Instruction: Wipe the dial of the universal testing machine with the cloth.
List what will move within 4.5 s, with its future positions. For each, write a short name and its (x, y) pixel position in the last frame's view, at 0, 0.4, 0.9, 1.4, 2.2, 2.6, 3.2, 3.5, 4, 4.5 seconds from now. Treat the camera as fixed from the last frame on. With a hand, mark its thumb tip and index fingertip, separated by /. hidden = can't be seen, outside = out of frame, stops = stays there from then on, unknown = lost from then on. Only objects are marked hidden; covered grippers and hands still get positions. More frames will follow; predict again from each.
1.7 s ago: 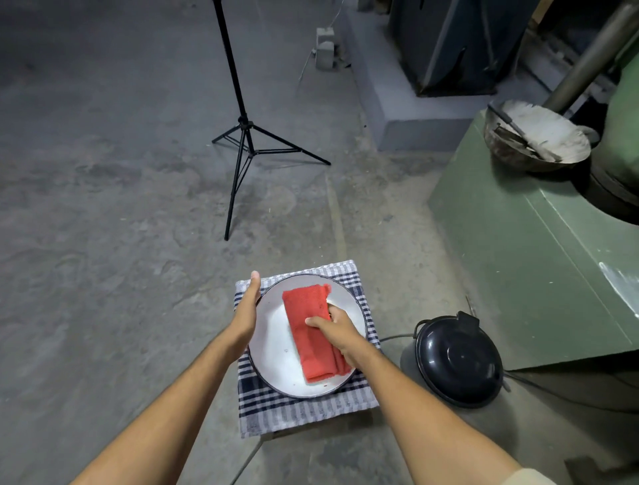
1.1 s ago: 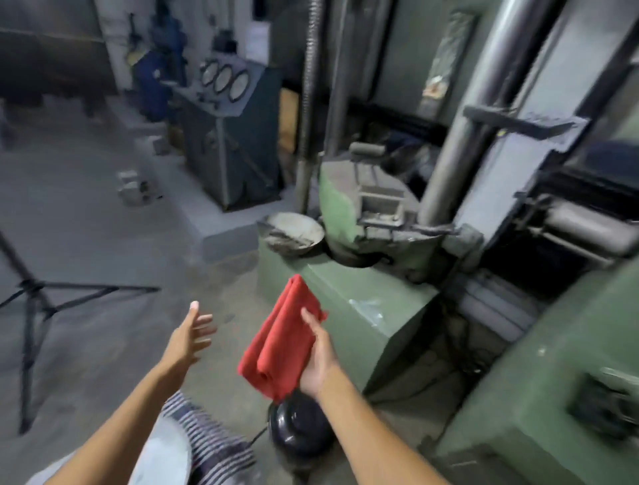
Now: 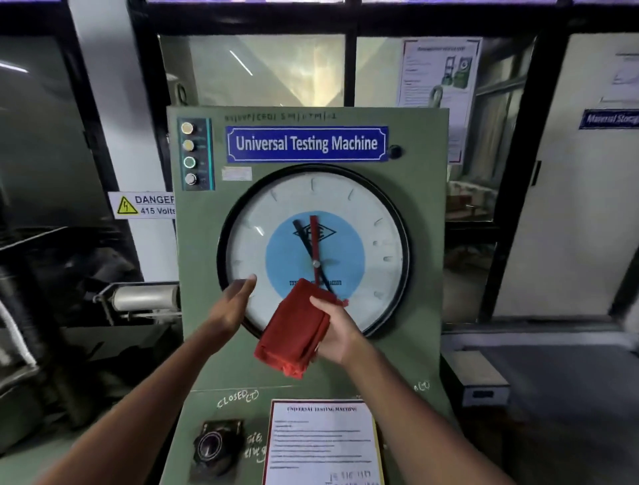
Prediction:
red cloth: (297, 328) (346, 246) (370, 235) (357, 223) (322, 210) (359, 211) (344, 206) (374, 265) (316, 200) (358, 239)
left hand: (254, 276)/(259, 282) (257, 227)/(244, 210) (262, 206)/(256, 177) (253, 212)/(248, 185) (249, 214)/(244, 187) (251, 213)/(244, 187) (257, 206)/(250, 181) (261, 202)/(252, 179) (258, 204)/(252, 180) (278, 194)/(271, 166)
right hand: (308, 301)/(295, 304) (347, 233)/(348, 230) (342, 238)/(363, 214) (341, 207)/(362, 193) (287, 206)/(313, 182) (335, 206)/(352, 184) (321, 209)/(328, 184) (354, 254)/(375, 241) (291, 199)/(300, 176) (339, 237)/(355, 220)

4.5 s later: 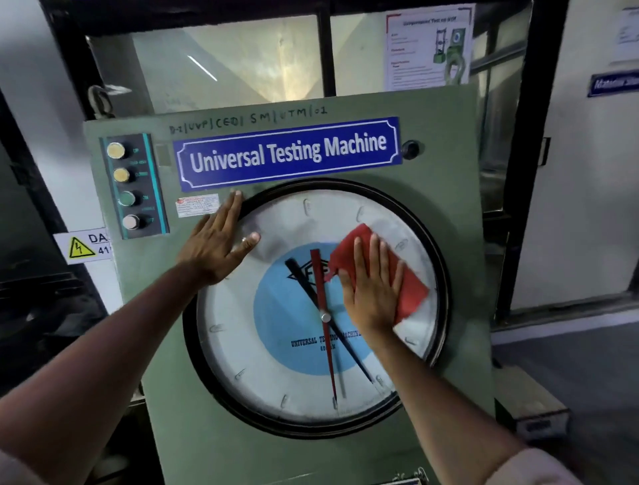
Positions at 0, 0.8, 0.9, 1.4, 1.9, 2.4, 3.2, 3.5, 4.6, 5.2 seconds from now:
red cloth: (377, 274) (377, 359) (386, 336) (394, 309) (393, 283) (299, 249) (269, 346) (274, 368) (303, 247) (328, 245)
left hand: (258, 232)/(242, 191) (278, 222)/(259, 180) (278, 224)/(259, 182) (279, 224)/(258, 183) (268, 222)/(249, 184) (232, 238)/(222, 206) (236, 241)/(219, 205) (232, 241)/(218, 207) (248, 208)/(238, 192) (250, 211)/(240, 193)
right hand: (350, 275)/(369, 249) (359, 332)/(388, 318) (365, 315)/(394, 302) (373, 289)/(403, 272) (371, 265)/(400, 249) (264, 262)/(264, 228) (257, 378)/(224, 358) (268, 392)/(229, 388) (327, 211)/(308, 225) (331, 225)/(338, 219)

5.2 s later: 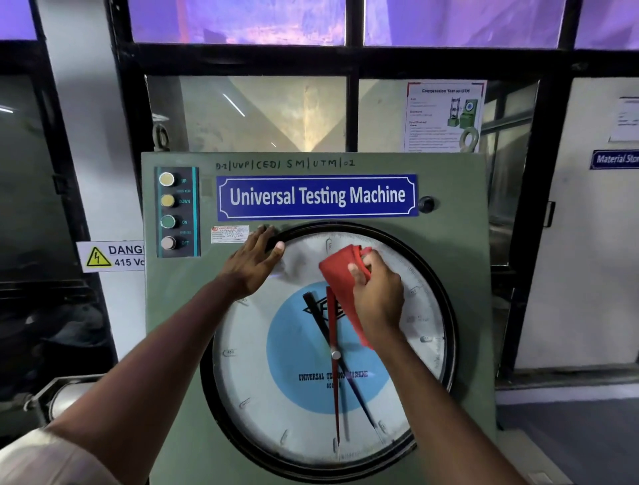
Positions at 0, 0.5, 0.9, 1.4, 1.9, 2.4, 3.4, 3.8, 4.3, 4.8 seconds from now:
red cloth: (348, 285) (359, 345) (385, 349) (434, 417) (361, 292) (339, 272) (268, 322) (255, 366) (254, 403) (284, 441)
left hand: (280, 246)/(272, 227) (285, 243)/(277, 226) (286, 244)/(277, 226) (285, 245)/(274, 227) (285, 243)/(275, 229) (279, 241)/(276, 222) (249, 237)/(248, 209) (246, 240)/(244, 213) (239, 245)/(235, 219) (253, 295)/(244, 261)
right hand: (353, 267)/(360, 262) (358, 284)/(362, 301) (378, 279)/(382, 269) (383, 371)/(407, 364) (350, 255)/(363, 264) (308, 269)/(325, 270) (235, 332)/(252, 332) (226, 376)/(243, 373) (233, 421)/(240, 413) (269, 463)/(266, 454)

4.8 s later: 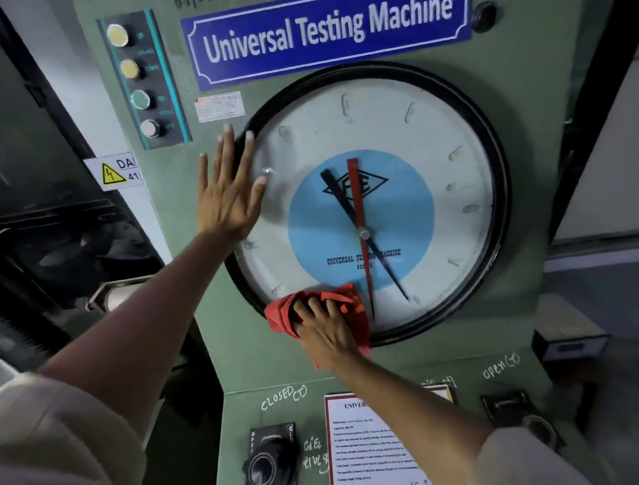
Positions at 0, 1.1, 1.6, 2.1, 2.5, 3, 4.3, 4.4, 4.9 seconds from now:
red cloth: (319, 318) (383, 321) (439, 292) (464, 238) (471, 200) (442, 152) (362, 135) (356, 137) (350, 128)
left hand: (259, 177)/(240, 138) (329, 121)/(307, 71) (333, 121)/(308, 71) (335, 119)/(310, 68) (334, 119)/(309, 69) (322, 122)/(303, 72) (276, 150)/(253, 106) (277, 151)/(253, 106) (253, 143)/(226, 99)
right hand: (308, 336)/(304, 329) (412, 300)/(416, 319) (452, 257)/(455, 270) (464, 211)/(468, 228) (457, 178)/(465, 193) (422, 138)/(436, 154) (330, 139)/(344, 140) (320, 144)/(333, 140) (322, 110)/(343, 119)

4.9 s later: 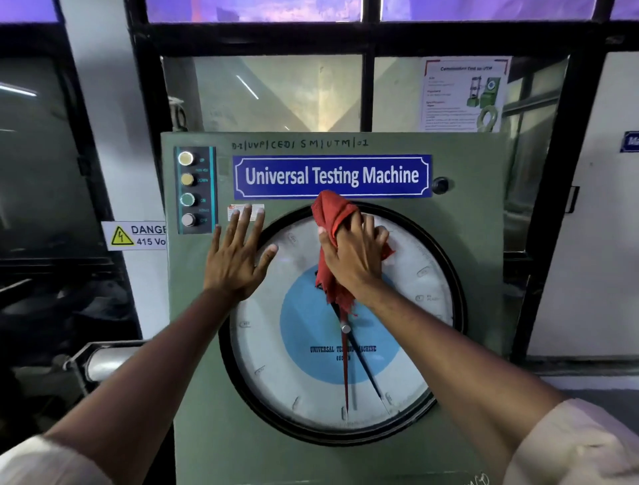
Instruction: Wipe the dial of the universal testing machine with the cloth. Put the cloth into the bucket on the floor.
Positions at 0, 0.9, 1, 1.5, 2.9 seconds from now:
red cloth: (344, 245) outside outside outside outside
right hand: (326, 231)/(340, 237) outside outside unknown

